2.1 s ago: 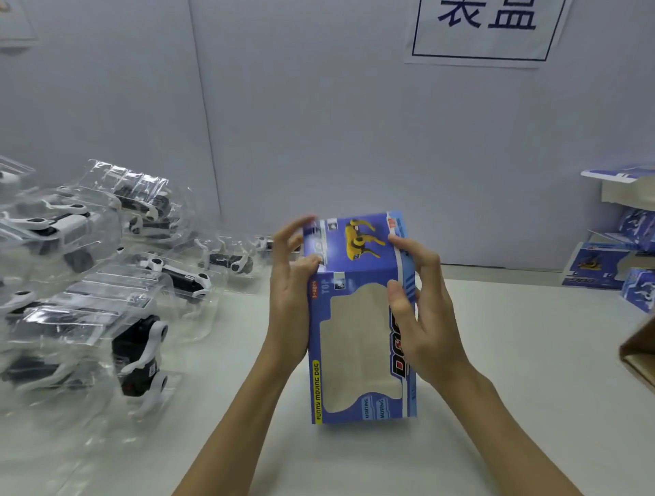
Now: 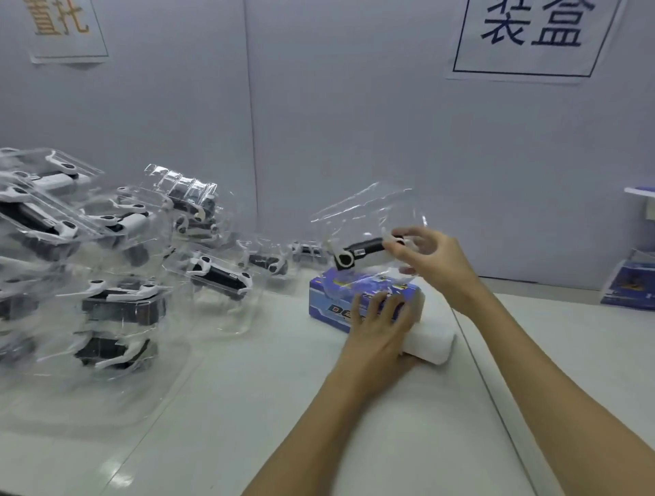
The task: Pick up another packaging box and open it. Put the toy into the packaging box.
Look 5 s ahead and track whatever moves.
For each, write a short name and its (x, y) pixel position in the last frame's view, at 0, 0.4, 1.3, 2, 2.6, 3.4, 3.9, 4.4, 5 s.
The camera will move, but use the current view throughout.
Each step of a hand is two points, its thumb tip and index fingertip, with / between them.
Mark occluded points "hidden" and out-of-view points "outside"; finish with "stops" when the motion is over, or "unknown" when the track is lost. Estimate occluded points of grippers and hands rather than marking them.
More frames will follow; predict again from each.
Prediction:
blue toy dog packaging box: (363, 302) (354, 293) (371, 287) (375, 279) (371, 282) (361, 298) (363, 300) (376, 304) (375, 304)
robot dog toy in clear tray: (368, 245) (451, 270) (460, 316) (456, 317) (435, 357) (440, 351) (443, 352) (431, 356) (432, 353)
left hand: (413, 355)/(407, 309) (353, 343)/(364, 292) (363, 272)/(372, 256) (363, 297)/(368, 273) (353, 294)/(362, 272) (370, 326)/(393, 310) (373, 333)/(383, 294) (370, 335)/(383, 302) (377, 345)/(383, 303)
right hand: (384, 244)/(390, 234) (463, 266)/(482, 276) (391, 297)/(395, 281) (441, 303)/(437, 304) (427, 359)/(416, 322) (428, 328)/(438, 305) (443, 340)/(445, 307) (426, 338)/(435, 307) (431, 331)/(427, 309)

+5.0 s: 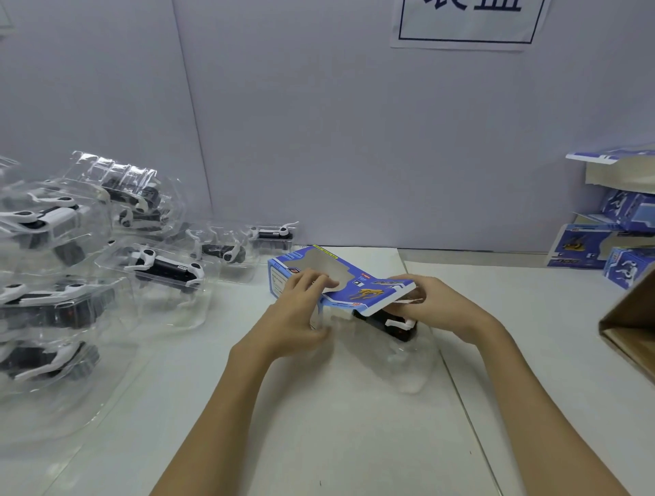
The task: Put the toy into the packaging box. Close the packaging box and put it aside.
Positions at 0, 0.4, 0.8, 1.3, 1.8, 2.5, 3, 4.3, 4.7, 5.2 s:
blue toy dog packaging box: (330, 284) (331, 284) (339, 281) (354, 256) (352, 301) (353, 300) (351, 293) (323, 287) (318, 283) (309, 274)
robot dog toy in clear tray: (385, 327) (379, 326) (350, 283) (353, 262) (349, 252) hidden hidden hidden hidden hidden
left hand: (333, 325)/(337, 283) (360, 361)/(345, 280) (350, 320)/(350, 283) (350, 280)/(318, 240) (329, 250)/(328, 223) (327, 240)/(319, 233) (325, 250)/(305, 236) (372, 318)/(346, 235) (367, 308)/(355, 239) (366, 295)/(349, 237)
right hand: (385, 306)/(381, 285) (395, 301)/(379, 293) (393, 289)/(379, 281) (378, 261)/(382, 260) (378, 249)/(382, 223) (401, 243)/(390, 240) (372, 244)/(380, 224) (373, 250)/(369, 220) (368, 255)/(362, 222) (368, 254)/(358, 221)

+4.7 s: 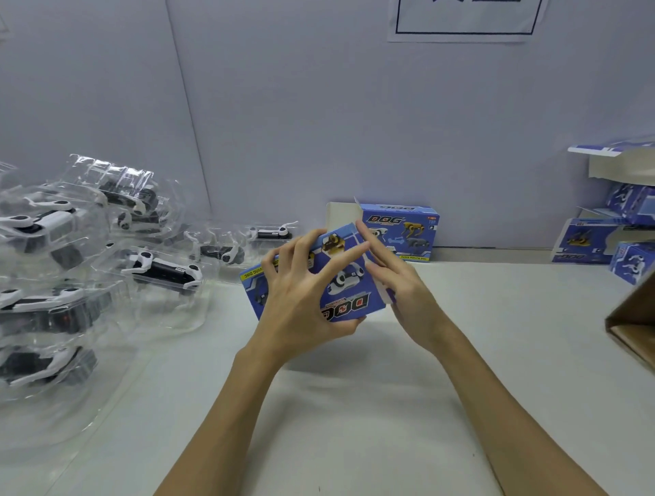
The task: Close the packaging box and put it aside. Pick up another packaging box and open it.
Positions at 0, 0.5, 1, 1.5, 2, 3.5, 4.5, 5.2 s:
blue toy dog packaging box: (315, 283) (307, 275) (301, 277) (300, 276) (311, 272) (336, 266) outside hidden
robot dog toy in clear tray: hidden hidden hidden hidden hidden (343, 261) outside hidden
blue toy dog packaging box: (397, 231) (397, 231) (397, 231) (397, 231) (397, 231) (397, 231) (397, 231) (380, 225)
left hand: (365, 309)/(352, 238) (364, 296)/(346, 236) (368, 293)/(341, 244) (358, 284)/(334, 229) (368, 304)/(333, 221) (292, 252)/(285, 253) (276, 254)/(311, 273) (285, 260)/(320, 280)
right hand: (366, 255)/(359, 221) (365, 253)/(355, 220) (360, 257)/(344, 226) (342, 267)/(339, 223) (350, 262)/(349, 224) (385, 249)/(379, 264) (537, 216)/(558, 217) (394, 246)/(388, 212)

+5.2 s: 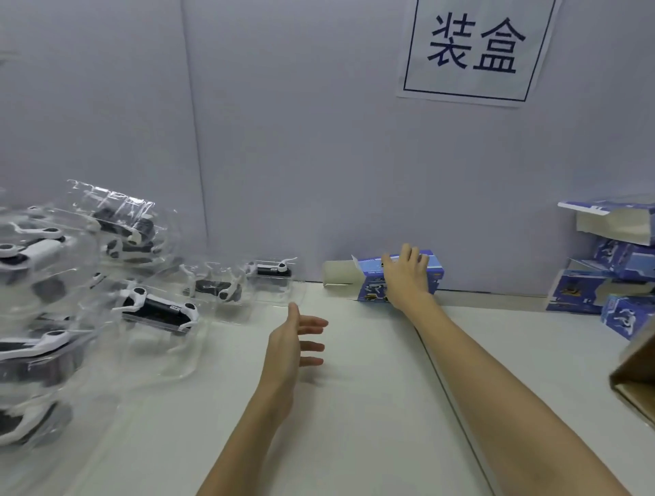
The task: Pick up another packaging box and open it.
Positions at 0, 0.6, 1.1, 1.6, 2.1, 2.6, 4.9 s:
blue toy dog packaging box: (399, 277) (371, 338) (371, 383) (373, 382) (372, 384) (370, 369) hidden
robot dog toy in clear tray: (157, 312) (157, 312) (157, 312) (157, 312) (157, 312) (157, 312) (233, 266)
left hand: (291, 304)/(326, 326) (353, 305)/(318, 265) (348, 315)/(338, 299) (349, 301)/(330, 289) (337, 294)/(332, 292) (350, 310)/(336, 280) unknown
right hand: (395, 289)/(390, 254) (378, 303)/(405, 256) (388, 305)/(389, 300) (397, 298)/(396, 272) (397, 300)/(387, 295) (409, 305)/(412, 309) (248, 303)/(258, 285)

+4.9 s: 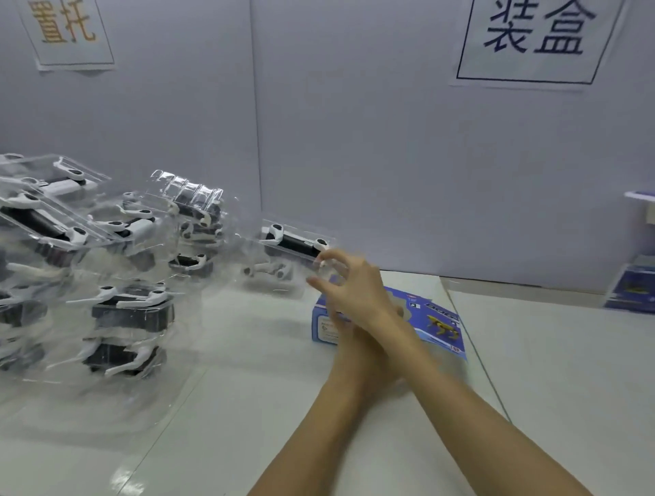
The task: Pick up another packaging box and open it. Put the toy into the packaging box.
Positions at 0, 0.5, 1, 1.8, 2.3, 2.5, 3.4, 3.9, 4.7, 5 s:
blue toy dog packaging box: hidden (366, 301) (347, 286) (346, 284) (343, 278) (342, 275) (371, 294) (363, 300) (370, 306) (375, 280)
robot dog toy in clear tray: (295, 244) (462, 275) (471, 291) (459, 302) (460, 304) (458, 305) (457, 308) (444, 318) (388, 299) (397, 277)
right hand: (307, 277)/(315, 262) (468, 295)/(477, 285) (488, 301)/(488, 315) (478, 334)/(486, 346) (473, 341)/(491, 350) (471, 346)/(488, 351) (452, 324)/(473, 318) (430, 331)/(447, 318) (427, 332)/(407, 305) (459, 291)/(466, 268)

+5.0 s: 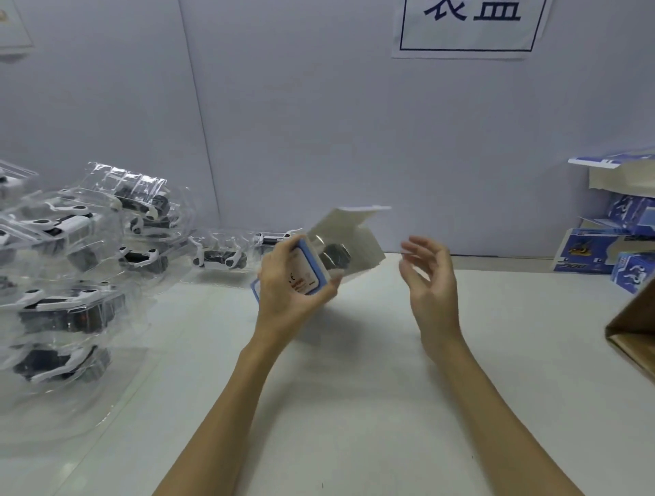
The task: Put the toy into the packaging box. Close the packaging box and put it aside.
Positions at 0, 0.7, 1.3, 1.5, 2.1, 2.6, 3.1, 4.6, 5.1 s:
blue toy dog packaging box: (317, 261) (364, 321) (365, 320) (365, 322) (365, 316) (339, 289) (310, 290) stops
robot dog toy in clear tray: (334, 256) (356, 265) (359, 265) (360, 266) hidden hidden hidden hidden hidden
left hand: (339, 277)/(307, 241) (347, 270)/(324, 260) (342, 264)/(341, 260) (344, 253)/(336, 266) (340, 255)/(347, 247) (391, 303)/(320, 232) (367, 313)/(341, 236) (368, 315)/(359, 269) (367, 312)/(356, 266)
right hand: (402, 265)/(408, 242) (403, 247)/(386, 260) (401, 254)/(392, 236) (404, 249)/(429, 208) (397, 252)/(392, 254) (388, 255)/(388, 250) (366, 273)/(367, 236) (371, 270)/(363, 242) (371, 269)/(362, 246)

